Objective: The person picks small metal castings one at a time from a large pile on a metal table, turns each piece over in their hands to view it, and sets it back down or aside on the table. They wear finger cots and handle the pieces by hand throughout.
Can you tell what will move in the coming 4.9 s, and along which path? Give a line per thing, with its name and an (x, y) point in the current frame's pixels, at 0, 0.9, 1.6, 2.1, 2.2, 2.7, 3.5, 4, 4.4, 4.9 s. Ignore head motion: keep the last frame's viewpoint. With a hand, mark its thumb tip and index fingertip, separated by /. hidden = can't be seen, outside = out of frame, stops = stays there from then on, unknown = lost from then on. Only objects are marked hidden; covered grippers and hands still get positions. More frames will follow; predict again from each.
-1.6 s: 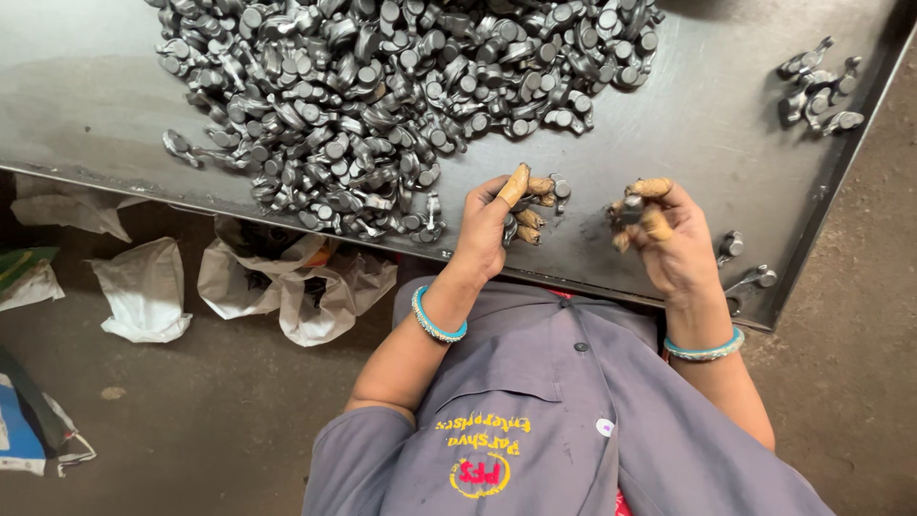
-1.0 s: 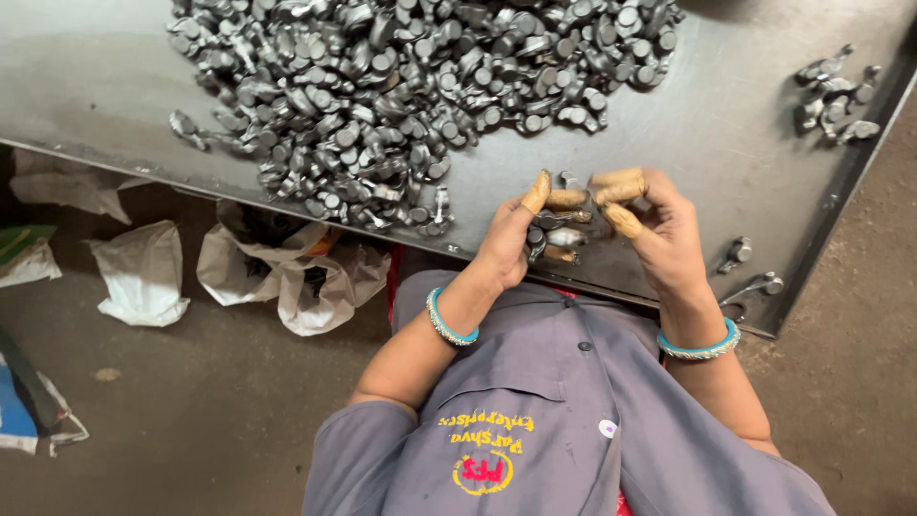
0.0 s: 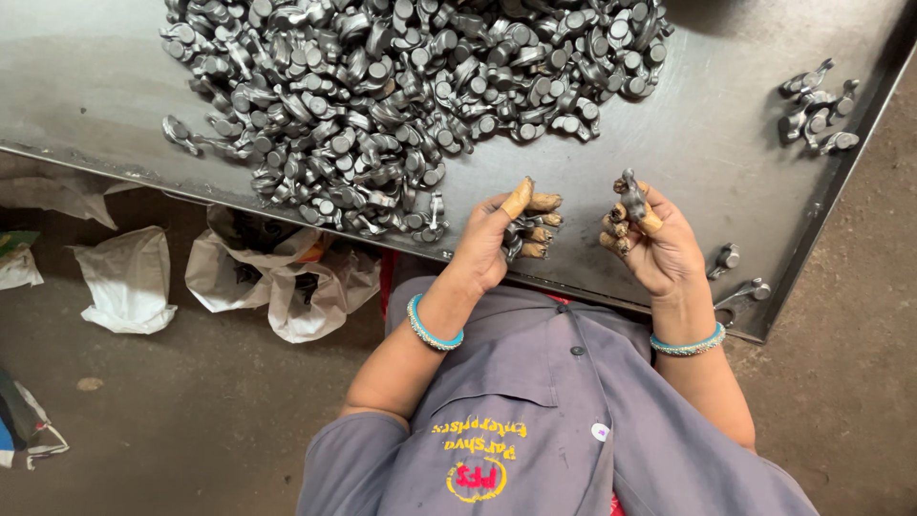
bunch of metal castings: (520, 234) (480, 187) (490, 221) (504, 233) (507, 240) (499, 240) (515, 270) (494, 253) (499, 264) (506, 262)
grey metal casting: hidden (542, 181) (562, 191) (629, 198) (625, 200) (508, 222) hidden hidden hidden hidden
grey metal casting: hidden hidden (557, 127) (557, 127) (557, 127) (557, 127) (557, 127) (543, 139) (584, 187) (536, 235)
left hand: (524, 187)/(552, 202) (511, 180)/(501, 140) (526, 220)/(526, 195) (532, 217)/(540, 204) (532, 214)/(544, 206) (498, 192)/(530, 202) (539, 231)/(547, 236) (489, 209)/(519, 221) (501, 222)/(534, 223) (491, 201)/(538, 207)
right hand: (640, 201)/(623, 186) (551, 183)/(538, 157) (552, 205)/(571, 186) (650, 191)/(620, 187) (644, 195)/(614, 188) (559, 252)/(565, 225) (592, 232)/(591, 221) (548, 157)/(530, 135) (586, 206)/(595, 171) (556, 230)/(555, 210)

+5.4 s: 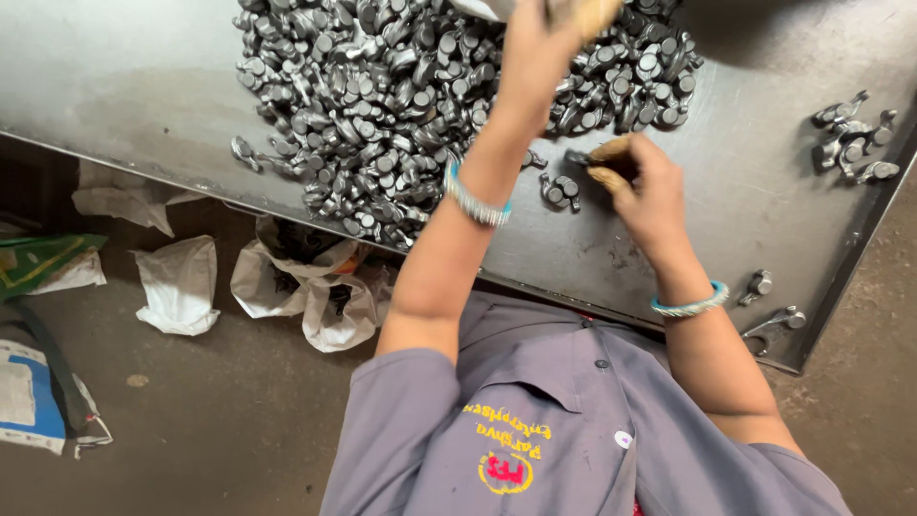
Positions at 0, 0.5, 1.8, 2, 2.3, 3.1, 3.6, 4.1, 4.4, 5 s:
grey metal casting: (582, 158) (628, 191) (679, 194) (683, 200) (647, 210) hidden hidden hidden hidden hidden
grey metal casting: (533, 159) (533, 159) (532, 149) (553, 167) (582, 191) (582, 171) stops
grey metal casting: (569, 191) (569, 191) (569, 191) (576, 188) (593, 214) (605, 228) (602, 256) (664, 226) (660, 227) (528, 220)
grey metal casting: (552, 192) (552, 192) (552, 192) (552, 192) (552, 192) (552, 192) (552, 192) (552, 192) (552, 192) (585, 218)
bunch of metal castings: hidden hidden hidden hidden hidden (525, 207) (541, 222) (552, 229) (557, 237) (524, 224)
right hand: (596, 171)/(602, 154) (636, 206)/(630, 196) (699, 199)/(672, 180) (700, 206)/(670, 189) (663, 207)/(643, 195) (612, 244)/(624, 217) (596, 270)/(611, 253) (682, 224)/(656, 217) (674, 221)/(646, 215) (591, 228)/(584, 204)

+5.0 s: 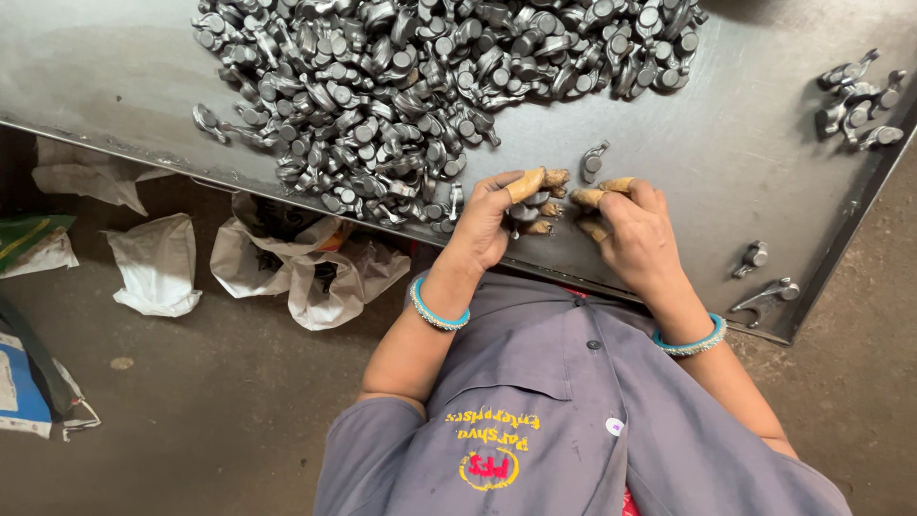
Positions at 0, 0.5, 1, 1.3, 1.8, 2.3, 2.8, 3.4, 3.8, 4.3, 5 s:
grey metal casting: (592, 161) (592, 161) (592, 161) (592, 161) (607, 151) (629, 160) hidden hidden hidden hidden hidden
grey metal casting: (585, 205) (617, 193) (616, 208) (552, 219) hidden hidden hidden hidden hidden hidden hidden
bunch of metal castings: (521, 215) (559, 225) (566, 237) (543, 228) (528, 209) (532, 195) hidden hidden hidden hidden hidden
heap of metal castings: (415, 89) (415, 89) (415, 89) (415, 89) (415, 89) (415, 89) (415, 89) (423, 59) (431, 31) (435, 54) (376, 29)
left hand: (535, 178)/(552, 177) (597, 220)/(594, 205) (593, 209)/(596, 219) (543, 170)/(576, 198) (528, 159)/(554, 184) (529, 135)/(561, 160) outside (344, 215)/(270, 134) (422, 184)/(331, 108) (507, 151)/(416, 72) (394, 203)/(354, 152)
right hand: (593, 219)/(587, 194) (645, 195)/(652, 177) (645, 204)/(645, 190) (600, 187)/(618, 175) (599, 164)/(616, 142) (645, 159)/(625, 144) unknown

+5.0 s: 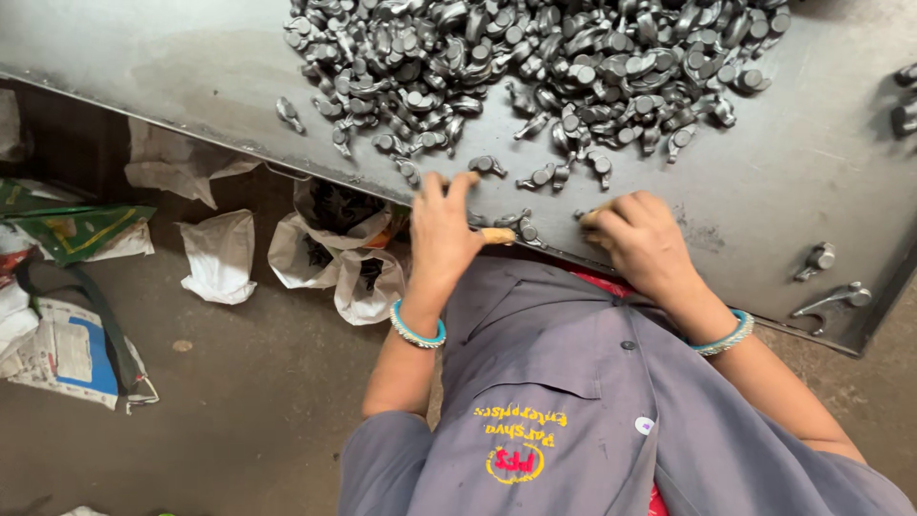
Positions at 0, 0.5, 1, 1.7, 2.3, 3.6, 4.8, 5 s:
grey metal casting: (586, 218) (674, 217) (667, 204) (737, 231) (773, 292) stops
grey metal casting: hidden hidden hidden hidden (720, 244) (526, 236) hidden hidden
grey metal casting: hidden hidden hidden hidden hidden (657, 237) (521, 239) hidden
left hand: (509, 234)/(473, 180) (625, 202)/(599, 188) (589, 163)/(575, 123) (665, 254)/(667, 228) (625, 241)/(633, 228) (557, 250)/(534, 233) (552, 241)/(557, 230) (563, 249)/(565, 235)
right hand: (594, 236)/(589, 221) (687, 221)/(703, 203) (686, 204)/(703, 186) (802, 222)/(780, 198) (737, 242)/(709, 220) (673, 231)/(674, 208) (593, 251)/(613, 229) (617, 252)/(642, 228)

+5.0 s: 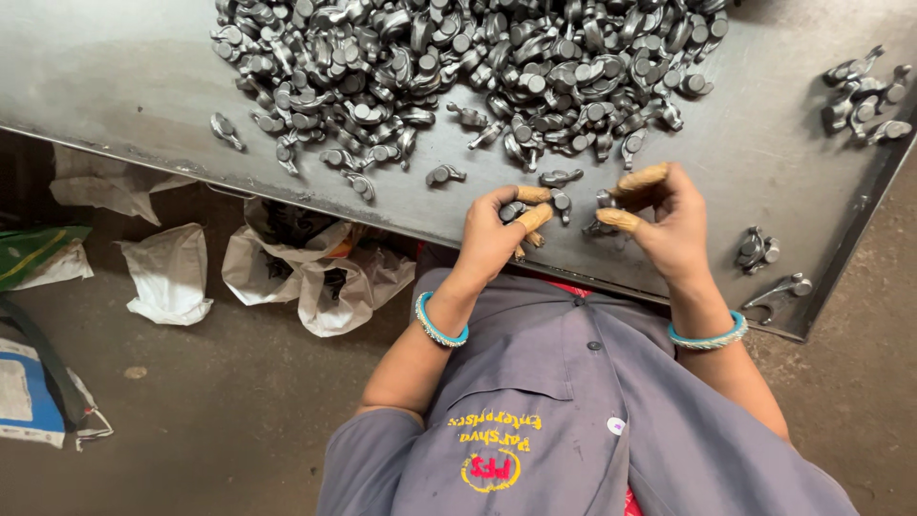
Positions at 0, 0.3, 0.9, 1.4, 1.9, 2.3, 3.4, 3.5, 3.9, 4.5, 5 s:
grey metal casting: (608, 204) (652, 202) (598, 218) hidden hidden hidden hidden hidden hidden hidden hidden
grey metal casting: (596, 229) (596, 229) (602, 221) (607, 215) (610, 219) (606, 220) (611, 222) (611, 222) (563, 220) hidden hidden
grey metal casting: (560, 204) (560, 204) (560, 204) (560, 204) (560, 204) (560, 204) (560, 204) (560, 204) (560, 204) (633, 206) (634, 209)
grey metal casting: (559, 178) (559, 178) (559, 178) (559, 178) (559, 178) (559, 178) (559, 178) (559, 178) (559, 178) (569, 187) (586, 195)
bunch of metal castings: (513, 214) (542, 210) (560, 225) (531, 218) (561, 237) (559, 250) (562, 247) (562, 249) (545, 235) (523, 216) (552, 223)
left hand: (547, 212)/(548, 197) (574, 211)/(576, 192) (550, 172)/(585, 199) (533, 176)/(552, 185) (569, 201)/(588, 210) (581, 218)/(588, 210) (580, 217)/(582, 211) (580, 216)/(584, 213) (554, 191)/(573, 199) (557, 213)/(554, 191) (586, 218)/(584, 221)
right hand: (603, 210)/(627, 184) (672, 200)/(655, 184) (615, 217)/(622, 195) (613, 227)/(627, 208) (627, 236)/(641, 219) (626, 239)/(640, 223) (634, 226)/(637, 206) (634, 226)/(634, 207) (596, 224)/(609, 196) (622, 210)/(621, 184) (629, 214)/(622, 188)

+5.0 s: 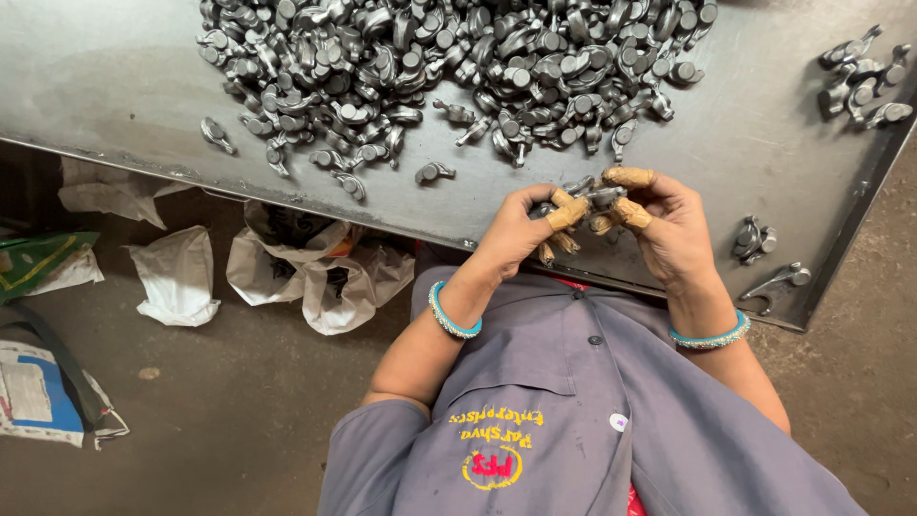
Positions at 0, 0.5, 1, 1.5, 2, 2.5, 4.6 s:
grey metal casting: (605, 196) (603, 203) (511, 190) hidden hidden hidden hidden
grey metal casting: (576, 186) (576, 186) (565, 192) (616, 199) (616, 215) (547, 219) hidden
bunch of metal castings: (543, 215) (551, 227) (506, 208) (515, 214) (549, 231) (536, 228) hidden
left hand: (577, 209)/(576, 212) (558, 191)/(575, 204) (491, 163)/(528, 166) (502, 172)/(539, 176) (549, 187)/(579, 188) (527, 189)/(562, 184) unknown
right hand: (619, 203)/(613, 177) (622, 192)/(612, 186) (573, 206)/(563, 179) (630, 207)/(637, 180) (620, 201)/(613, 189) (580, 137)/(571, 98) (614, 194)/(606, 182)

